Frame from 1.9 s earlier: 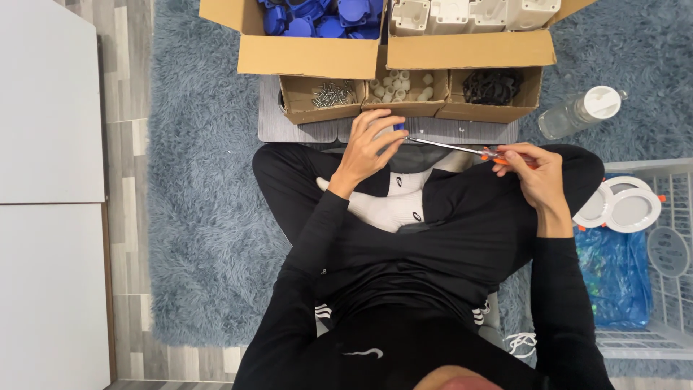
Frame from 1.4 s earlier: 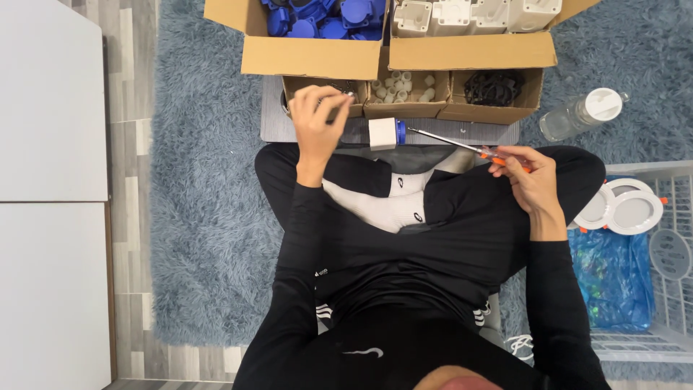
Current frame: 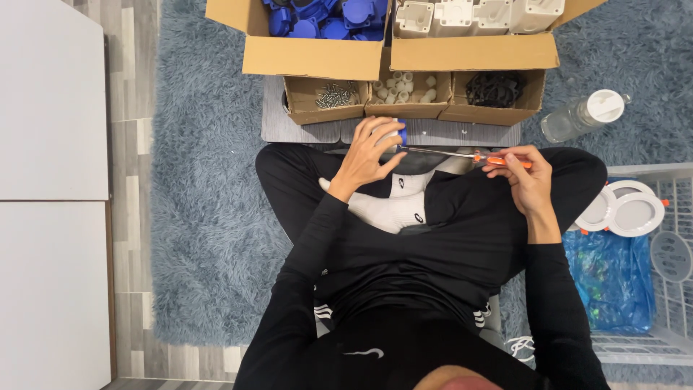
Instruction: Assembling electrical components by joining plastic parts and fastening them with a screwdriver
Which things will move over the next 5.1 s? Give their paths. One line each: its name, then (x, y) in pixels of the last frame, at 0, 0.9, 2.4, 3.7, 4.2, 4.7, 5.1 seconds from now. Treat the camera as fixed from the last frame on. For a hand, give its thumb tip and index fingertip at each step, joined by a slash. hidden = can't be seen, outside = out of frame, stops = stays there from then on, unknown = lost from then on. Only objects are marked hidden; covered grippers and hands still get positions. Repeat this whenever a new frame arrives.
orange-handled screwdriver: (470, 156) (471, 157) (469, 157) (432, 217) (435, 220) (442, 220) (442, 216)
left hand: (406, 153)/(404, 141) (400, 148)/(406, 142) (400, 149)/(407, 142) (405, 145)/(408, 144) (341, 105)/(346, 101) (387, 136)/(390, 125) (387, 154)/(404, 136)
right hand: (510, 155)/(502, 149) (510, 157)/(504, 151) (511, 158)/(505, 152) (454, 206)/(448, 203) (455, 214)/(450, 208) (455, 214)/(448, 204) (451, 210)/(453, 195)

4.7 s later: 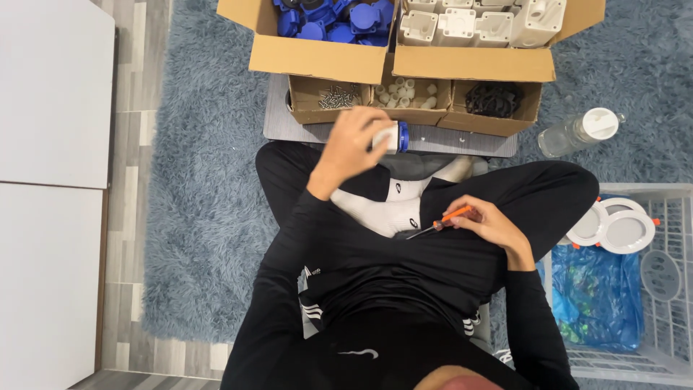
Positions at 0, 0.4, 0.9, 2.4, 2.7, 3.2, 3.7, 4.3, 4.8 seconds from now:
orange-handled screwdriver: (437, 224) (437, 221) (441, 220) (432, 224) (432, 224) (432, 224) (430, 237) (424, 210) (421, 208)
blue socket with flip lid and black terminal block: (403, 136) (400, 134) (386, 137) (401, 193) (372, 175) (360, 170) (357, 168) (356, 175) (355, 175)
black rubber gasket: hidden hidden hidden (412, 192) (489, 156) hidden hidden hidden hidden
left hand: (387, 138)/(391, 127) (387, 158)/(405, 140) (385, 157)/(398, 131) (414, 209)/(401, 188) (389, 189)/(367, 171) (355, 174)/(357, 164) (341, 166)/(356, 146) (354, 163)/(367, 163) (375, 164)/(369, 166)
right hand: (451, 220)/(445, 210) (447, 216)/(449, 201) (448, 202)/(453, 191) (417, 176)/(412, 174) (486, 138)/(476, 139) (522, 117)/(518, 102) (433, 239)/(439, 225) (445, 228)/(441, 211) (438, 224)/(434, 209)

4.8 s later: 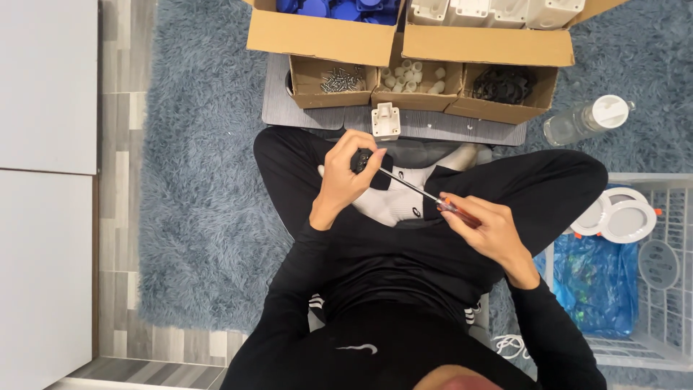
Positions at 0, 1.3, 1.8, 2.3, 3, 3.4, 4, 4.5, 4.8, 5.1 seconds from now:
orange-handled screwdriver: (432, 197) (430, 192) (433, 198) (424, 205) (427, 196) (421, 202) stops
blue socket with flip lid and black terminal block: (363, 161) (370, 150) (371, 153) (369, 152) (372, 146) (370, 151) stops
left hand: (384, 150)/(377, 152) (397, 139)/(382, 145) (401, 143)/(383, 152) (396, 143)/(383, 153) (397, 136)/(384, 148) (395, 140)/(386, 152) stops
right hand: (446, 213)/(443, 198) (444, 209)/(446, 193) (454, 216)/(445, 203) (443, 218)/(426, 216) (438, 214)/(438, 198) (433, 219)/(429, 205) (432, 223)/(423, 212) (428, 221)/(426, 208) (436, 216)/(419, 224) (425, 223)/(425, 209)

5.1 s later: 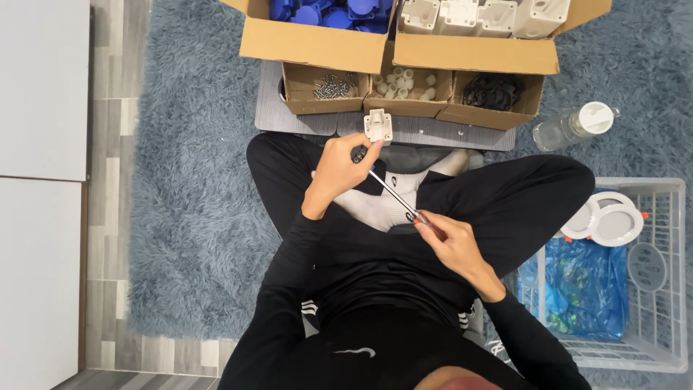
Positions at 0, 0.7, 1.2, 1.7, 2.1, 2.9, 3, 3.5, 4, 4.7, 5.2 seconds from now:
orange-handled screwdriver: (412, 210) (404, 215) (425, 225) stops
blue socket with flip lid and black terminal block: (358, 154) (357, 157) (340, 159) (381, 177) (410, 194) (409, 206) (407, 206) (404, 197) (405, 189) stops
left hand: (383, 143)/(370, 157) (376, 143)/(368, 158) (365, 169)/(350, 144) (387, 167)/(395, 162) (411, 181)/(427, 185) (404, 184)/(410, 218) (401, 181)/(408, 212) (403, 185)/(420, 182) (415, 203)/(413, 173) (411, 203)/(415, 162) (411, 198)/(415, 173)
right hand: (418, 227)/(418, 213) (418, 227)/(406, 221) (440, 236)/(436, 222) (438, 221)/(438, 211) (400, 211)/(409, 172) (438, 195)/(416, 198) (426, 208)/(414, 194) (392, 207)/(409, 178) (402, 209)/(417, 176) (414, 196)/(415, 177) (414, 197)/(422, 167)

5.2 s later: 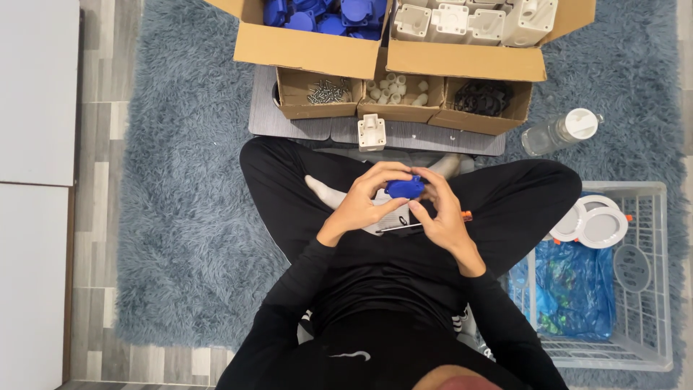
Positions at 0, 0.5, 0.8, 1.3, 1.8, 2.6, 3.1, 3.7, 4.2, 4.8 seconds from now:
blue socket with flip lid and black terminal block: (404, 187) (406, 188) (404, 190) (403, 184) (402, 187) (399, 190) (401, 197) (403, 200) (408, 203) (398, 204)
left hand: (407, 201)/(412, 175) (406, 200)/(411, 171) (406, 193)/(411, 168) (408, 199)/(407, 171) (408, 201)/(406, 178) (404, 203)/(404, 171) (407, 201)/(401, 173) (397, 186)/(407, 181) (393, 179)/(413, 196) (386, 178)/(410, 190)
right hand: (410, 200)/(417, 170) (412, 197)/(415, 179) (408, 199)/(411, 184) (414, 197)/(419, 175) (411, 197)/(416, 173) (420, 191)/(411, 183) (395, 208)/(405, 178) (391, 211)/(413, 182) (438, 185)/(422, 193) (411, 216)/(408, 187)

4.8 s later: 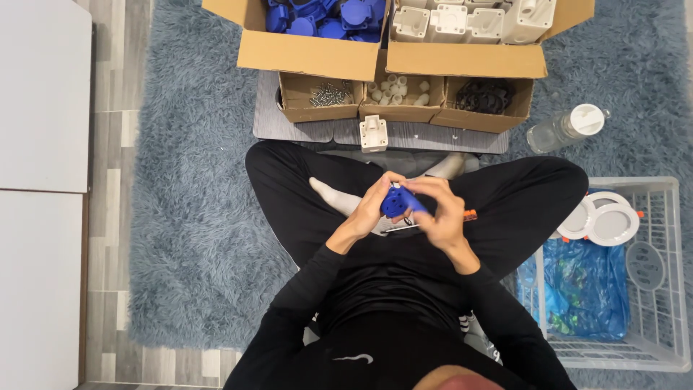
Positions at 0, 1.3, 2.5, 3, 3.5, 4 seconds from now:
white plastic socket housing: (374, 134) (374, 134) (407, 181) (405, 172) stops
left hand: (387, 178)/(411, 189) (350, 98)/(338, 102) (408, 199)/(411, 165) (402, 183)/(402, 154) (394, 172)/(400, 147) (400, 187)/(399, 150)
right hand: (412, 214)/(409, 186) (439, 186)/(467, 211) (426, 171)/(411, 158) (410, 189)/(415, 154) (413, 184)/(418, 153) (418, 178)/(417, 152)

